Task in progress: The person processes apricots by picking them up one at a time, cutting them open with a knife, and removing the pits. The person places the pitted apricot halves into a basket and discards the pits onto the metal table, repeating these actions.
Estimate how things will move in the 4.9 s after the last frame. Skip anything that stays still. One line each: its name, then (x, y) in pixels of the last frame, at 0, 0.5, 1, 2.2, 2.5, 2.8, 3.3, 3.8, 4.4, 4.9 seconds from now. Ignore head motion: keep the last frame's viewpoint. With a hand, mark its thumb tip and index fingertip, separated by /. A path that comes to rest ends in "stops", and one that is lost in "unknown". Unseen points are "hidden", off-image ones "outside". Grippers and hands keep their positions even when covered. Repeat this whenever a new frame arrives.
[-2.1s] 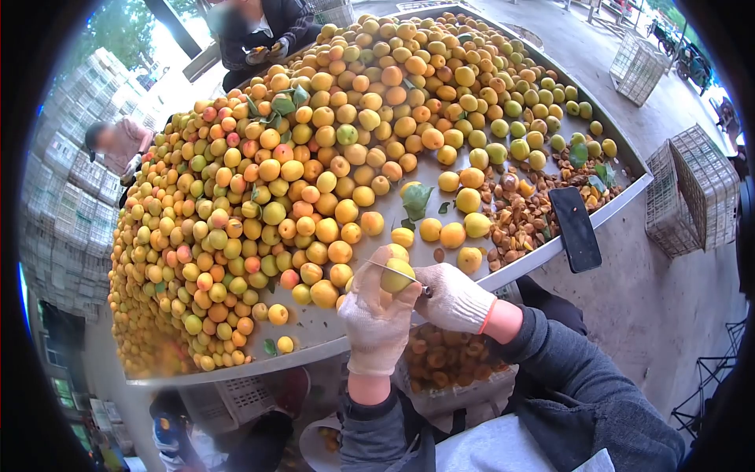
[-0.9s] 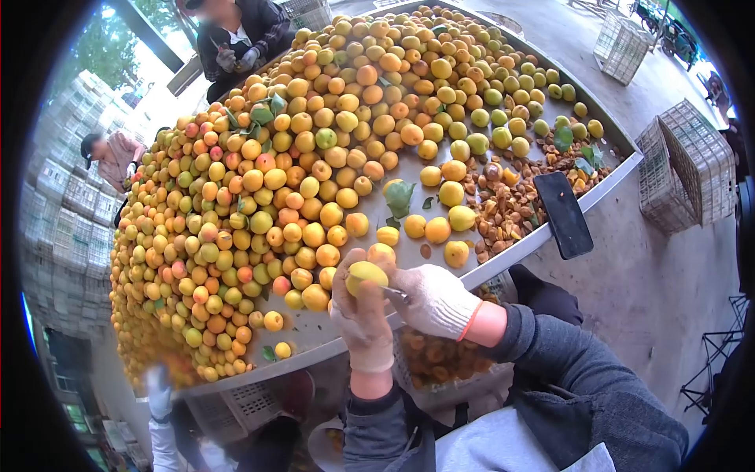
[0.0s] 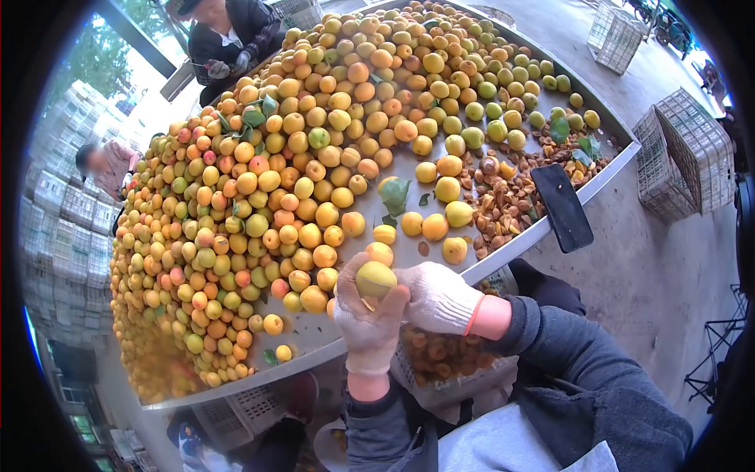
small curved knife: (369, 306) (368, 294) (403, 275) (489, 218) (462, 229) (458, 195) (453, 188) (468, 200) (464, 195) (410, 261)
yellow-green apricot: (375, 281) (386, 292) (390, 278) (428, 297) hidden hidden hidden (425, 299) (389, 291) (385, 259)
left hand: (403, 288)/(365, 257) (410, 304)/(383, 269) (403, 279)/(372, 255) (424, 275)/(426, 272) (415, 269)/(423, 270) (433, 266)/(431, 253) (408, 271)/(411, 250) (447, 285)/(423, 258) (346, 269)/(374, 254) (376, 268)/(391, 261)
right hand: (397, 293)/(392, 285) (405, 339)/(402, 348) (402, 303)/(388, 262) (433, 233)/(426, 217) (420, 238)/(416, 225) (418, 212)/(413, 204) (420, 215)/(411, 205) (436, 212)/(435, 205) (433, 213)/(420, 205) (401, 280)/(407, 263)

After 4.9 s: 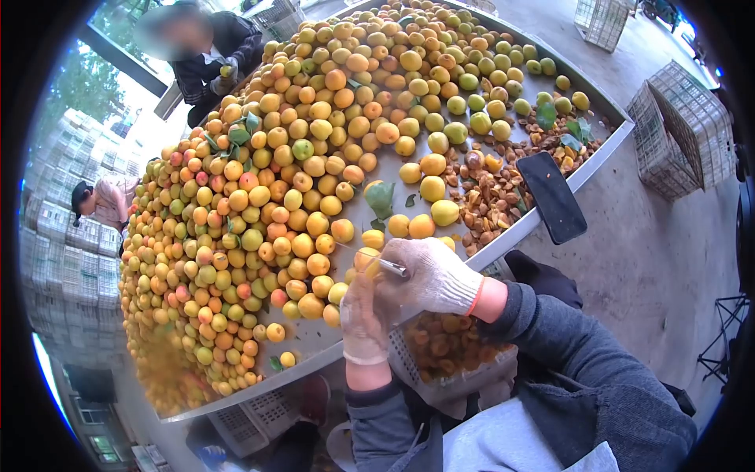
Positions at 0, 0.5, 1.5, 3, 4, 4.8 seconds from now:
small curved knife: (390, 267) (363, 308) (435, 207) (400, 246) (382, 291) (381, 287)
orange-yellow apricot: (445, 245) (445, 245) hidden (382, 270) (353, 278) (364, 287)
left hand: (358, 276)/(376, 266) (369, 280)/(376, 274) (352, 271)/(373, 260) (399, 280)/(371, 250) (340, 291)/(342, 255) (389, 294)/(351, 265)
right hand: (382, 286)/(388, 269) (382, 304)/(380, 295) (406, 232)/(411, 242) (407, 268)/(403, 253) (384, 303)/(364, 284) (384, 303)/(378, 296)

